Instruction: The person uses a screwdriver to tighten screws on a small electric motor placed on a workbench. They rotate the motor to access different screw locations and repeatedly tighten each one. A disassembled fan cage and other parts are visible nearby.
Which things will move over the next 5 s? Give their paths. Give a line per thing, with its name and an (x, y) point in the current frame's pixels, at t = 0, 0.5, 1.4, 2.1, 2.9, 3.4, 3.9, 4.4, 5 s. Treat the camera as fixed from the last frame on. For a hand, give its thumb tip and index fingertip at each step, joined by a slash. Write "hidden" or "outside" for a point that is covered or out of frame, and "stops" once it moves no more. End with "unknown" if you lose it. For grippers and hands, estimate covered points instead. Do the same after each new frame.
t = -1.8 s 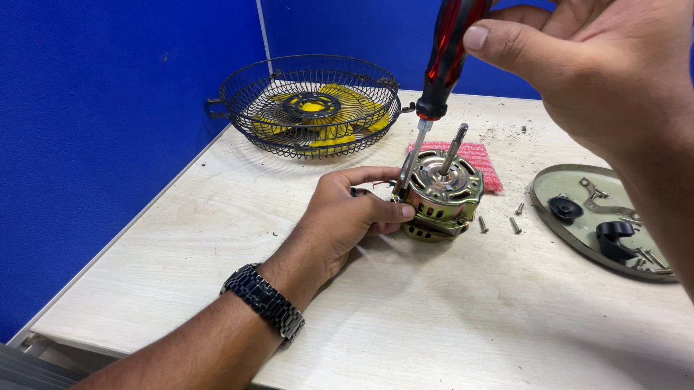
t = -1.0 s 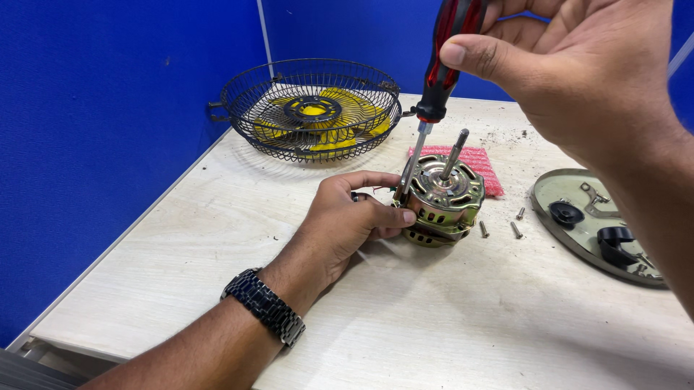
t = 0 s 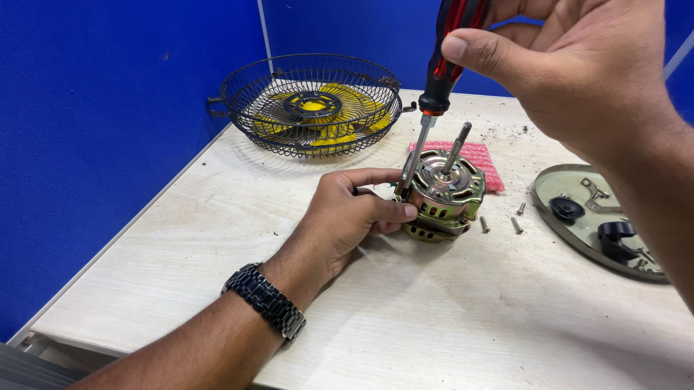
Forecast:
right hand: (459, 46)/outside (453, 61)/(463, 4) (450, 72)/(470, 5) (449, 66)/outside (455, 59)/(468, 11) (461, 55)/outside (467, 47)/outside (472, 41)/(486, 0) (464, 45)/(481, 9)

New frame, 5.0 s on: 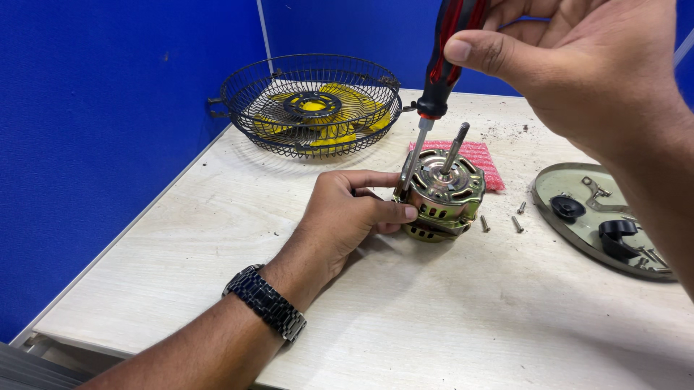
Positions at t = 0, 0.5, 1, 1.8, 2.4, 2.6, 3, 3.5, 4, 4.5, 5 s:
right hand: (461, 44)/(477, 8) (447, 63)/(463, 8) (441, 69)/(461, 7) (453, 52)/(468, 3) (458, 50)/(470, 18) (457, 43)/(474, 20) (464, 38)/(468, 13) (462, 44)/outside (459, 52)/outside (470, 43)/outside (463, 39)/outside

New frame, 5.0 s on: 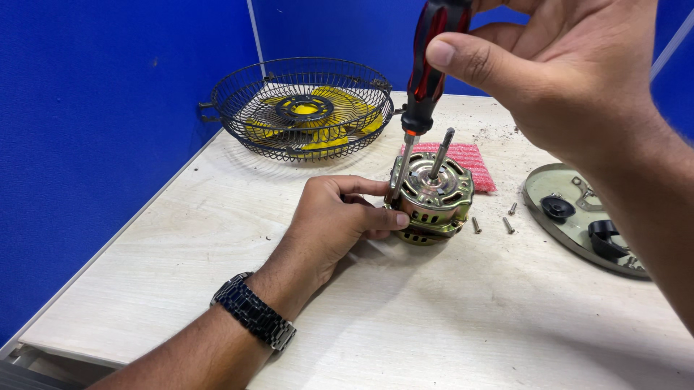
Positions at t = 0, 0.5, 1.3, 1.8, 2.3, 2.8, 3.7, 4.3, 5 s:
right hand: (449, 44)/outside (449, 39)/outside (464, 41)/outside (456, 44)/outside (452, 45)/outside (443, 56)/outside (440, 62)/outside (435, 71)/outside (461, 63)/(469, 2)

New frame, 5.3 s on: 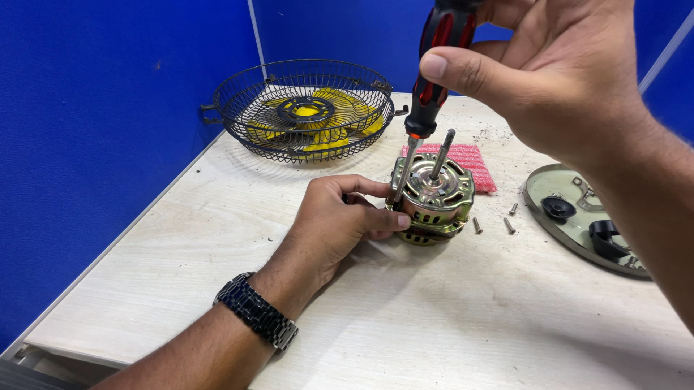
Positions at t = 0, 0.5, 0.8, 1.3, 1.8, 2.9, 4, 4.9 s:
right hand: (442, 69)/(461, 2) (442, 71)/(461, 9) (438, 74)/outside (439, 91)/outside (434, 67)/outside (422, 69)/outside (438, 65)/outside (440, 59)/outside

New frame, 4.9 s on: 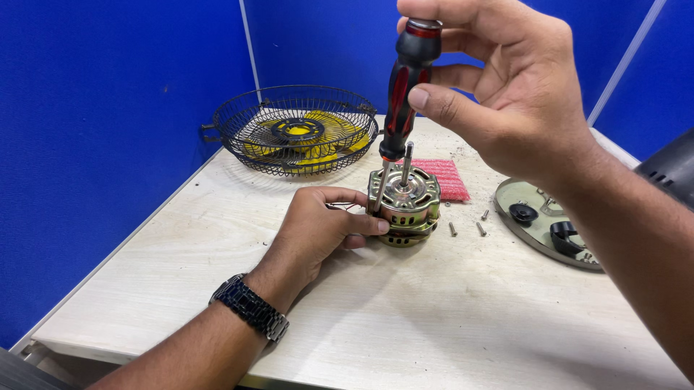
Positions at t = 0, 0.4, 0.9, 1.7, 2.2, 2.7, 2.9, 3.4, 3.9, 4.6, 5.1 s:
right hand: (406, 90)/(406, 10) (404, 93)/(413, 13) (406, 95)/(406, 7) (404, 90)/(407, 6) (402, 96)/(399, 3) (399, 101)/(397, 0) (397, 104)/(402, 10) (396, 103)/(401, 7) (400, 106)/(409, 7) (393, 105)/(409, 20) (399, 109)/(404, 14)

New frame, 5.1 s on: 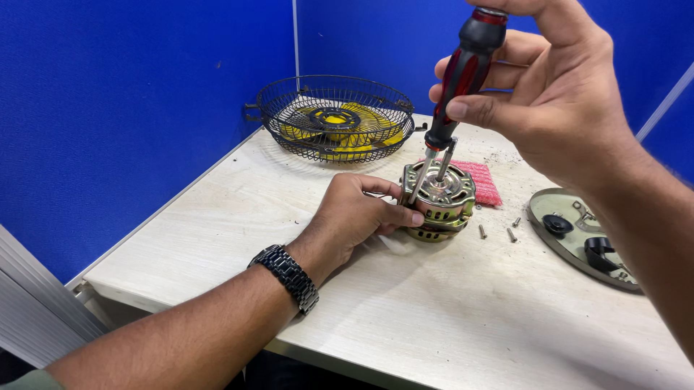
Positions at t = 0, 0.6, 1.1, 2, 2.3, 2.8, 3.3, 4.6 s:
right hand: (454, 104)/(474, 10) (461, 113)/(476, 8) (437, 99)/(472, 4) (439, 104)/(473, 9) (447, 112)/(468, 13) (445, 104)/(485, 15) (456, 116)/(475, 16) (445, 104)/(499, 6)

